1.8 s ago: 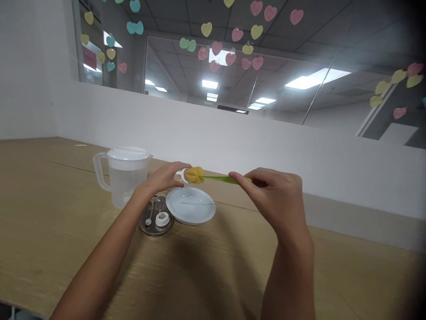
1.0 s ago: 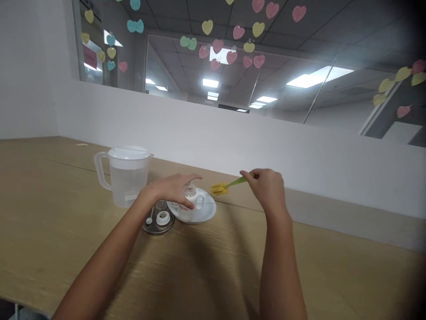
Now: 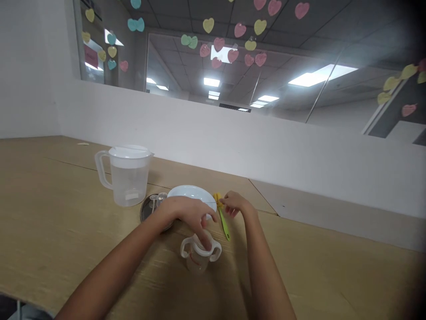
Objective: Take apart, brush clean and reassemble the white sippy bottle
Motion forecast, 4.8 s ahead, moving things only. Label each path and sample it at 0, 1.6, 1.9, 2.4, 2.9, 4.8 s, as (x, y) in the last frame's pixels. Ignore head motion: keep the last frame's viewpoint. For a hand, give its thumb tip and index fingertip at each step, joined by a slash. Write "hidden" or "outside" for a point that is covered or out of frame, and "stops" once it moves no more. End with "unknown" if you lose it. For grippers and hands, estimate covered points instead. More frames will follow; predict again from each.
thin wire straw brush: hidden (220, 190) (218, 186) (226, 186) (224, 187) (210, 188)
weighted straw with clear disc: (154, 203) hidden (178, 192) (195, 194) stops
right hand: (221, 203)/(223, 209) (215, 171)/(223, 181) (240, 156)/(240, 176) (257, 175)/(246, 197) (253, 177)/(242, 198) (226, 185)/(222, 201)

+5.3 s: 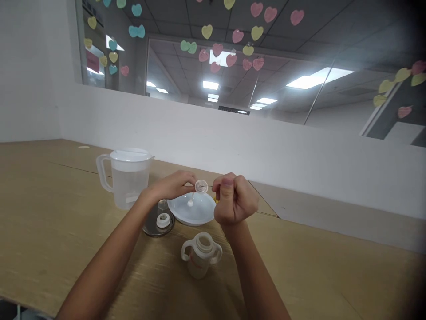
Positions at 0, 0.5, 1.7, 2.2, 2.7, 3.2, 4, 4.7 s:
thin wire straw brush: (208, 186) (204, 185) (212, 182) (235, 177) (269, 172) (215, 192) (206, 199) (190, 209)
weighted straw with clear disc: (197, 191) (197, 189) (202, 194) (208, 188) (190, 188) (190, 211) (206, 218) (212, 227)
left hand: (199, 189)/(199, 194) (200, 188)/(197, 195) (206, 190)/(203, 196) (209, 189)/(210, 193) (191, 189)/(192, 192) (180, 211)/(184, 210) (198, 205)/(199, 207) (167, 225)/(166, 216)
right hand: (224, 179)/(218, 194) (212, 173)/(208, 189) (217, 166)/(216, 177) (249, 160)/(250, 178) (316, 160)/(303, 185) (215, 178)/(218, 188) (205, 198)/(210, 204) (207, 216)/(215, 213)

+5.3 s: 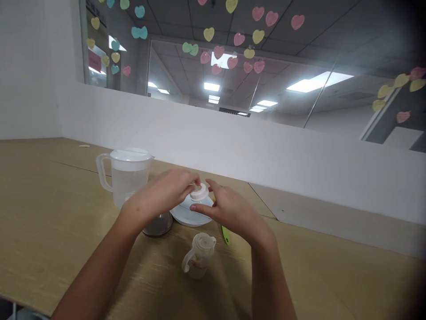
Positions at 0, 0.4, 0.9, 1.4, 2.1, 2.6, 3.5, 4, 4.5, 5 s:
white collar with clear nipple: (200, 192) (212, 194) (212, 196) (206, 185) (209, 198) (206, 229) (207, 238) (210, 242) stops
clear dome cap: (162, 208) (162, 208) (162, 208) (162, 208) (162, 208) (162, 208) (160, 203) (170, 199) (191, 196) (179, 202)
left hand: (192, 187)/(195, 192) (204, 186)/(207, 190) (199, 184)/(202, 187) (199, 176)/(204, 178) (205, 193)/(209, 192) (170, 191)/(168, 184) (164, 202)/(162, 198) (173, 193)/(172, 189) (196, 188)/(192, 189) (184, 198)/(183, 192)
right hand: (193, 203)/(203, 194) (204, 201)/(207, 198) (204, 204)/(203, 197) (199, 191)/(196, 173) (203, 204)/(198, 193) (207, 240)/(209, 223) (205, 231)/(210, 228) (210, 232)/(214, 223) (207, 230)/(209, 220) (208, 235)/(202, 220)

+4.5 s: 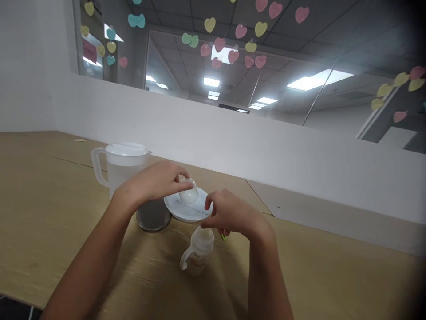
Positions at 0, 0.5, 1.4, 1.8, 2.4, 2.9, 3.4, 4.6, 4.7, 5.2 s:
white sippy bottle body with handles: (198, 253) (198, 253) (198, 253) (197, 256) (192, 242) (192, 240) (193, 242) stops
white collar with clear nipple: (204, 236) (203, 238) (202, 240) (202, 242) (195, 224) (196, 227) (198, 228) (199, 225) stops
clear dome cap: (188, 191) (176, 198) (152, 207) (152, 207) (152, 207) (152, 207) (152, 207) (152, 189) (163, 184) (202, 219)
left hand: (193, 184)/(189, 185) (181, 193)/(180, 188) (164, 205)/(168, 194) (186, 257)/(202, 246) (197, 244)/(202, 220) (196, 246)/(199, 218) (198, 250)/(204, 228) (157, 192)/(150, 183) (166, 190)/(159, 175) (200, 229)/(202, 207)
right hand: (204, 225)/(206, 215) (205, 230)/(199, 215) (205, 224)/(196, 214) (201, 228)/(204, 222) (189, 231)/(195, 218) (196, 232)/(199, 221) (194, 234)/(195, 222) (194, 230)/(199, 219) (194, 229)/(198, 219) (197, 231)/(198, 216)

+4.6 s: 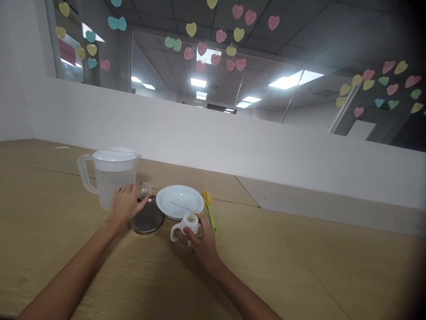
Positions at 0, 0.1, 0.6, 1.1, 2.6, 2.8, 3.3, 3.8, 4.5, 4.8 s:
clear dome cap: (143, 191) (153, 186) (191, 215) (191, 215) (189, 216) (191, 217) (193, 217) (207, 213) (207, 207) (200, 209)
left hand: (149, 194)/(141, 186) (156, 191)/(149, 177) (191, 224)/(192, 204) (188, 224)/(186, 205) (186, 225)/(186, 204) (190, 230)/(188, 204) (193, 235)/(186, 204) (195, 238)/(188, 205) (194, 239)/(191, 211) (194, 238)/(191, 210)
right hand: (185, 226)/(190, 216) (186, 226)/(190, 216) (189, 227)/(189, 213) (187, 227)/(186, 217) (192, 227)/(191, 217) (194, 228)/(193, 213) (191, 222)/(192, 211) (201, 221)/(205, 205) (206, 212)/(215, 199) (202, 213)/(204, 201)

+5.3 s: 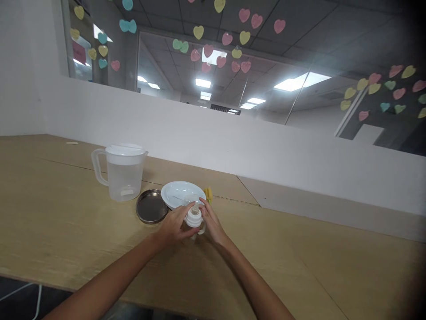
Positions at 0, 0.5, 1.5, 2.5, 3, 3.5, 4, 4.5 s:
weighted straw with clear disc: hidden hidden hidden hidden (206, 211) (214, 203) (205, 203) (202, 201)
white collar with clear nipple: (194, 216) (194, 215) (195, 220) (203, 205) (216, 195) (229, 190) (216, 198) (215, 199)
left hand: (197, 228)/(195, 204) (197, 228)/(195, 203) (198, 238)/(199, 222) (201, 239)/(204, 219) (201, 236)/(202, 211) (201, 236)/(201, 210) (199, 227)/(194, 205) (198, 224)/(194, 206)
right hand: (203, 207)/(198, 198) (202, 206)/(195, 198) (194, 225)/(195, 212) (205, 211)/(201, 199) (220, 201)/(214, 192) (232, 195)/(229, 186) (212, 201)/(215, 189) (209, 203)/(217, 192)

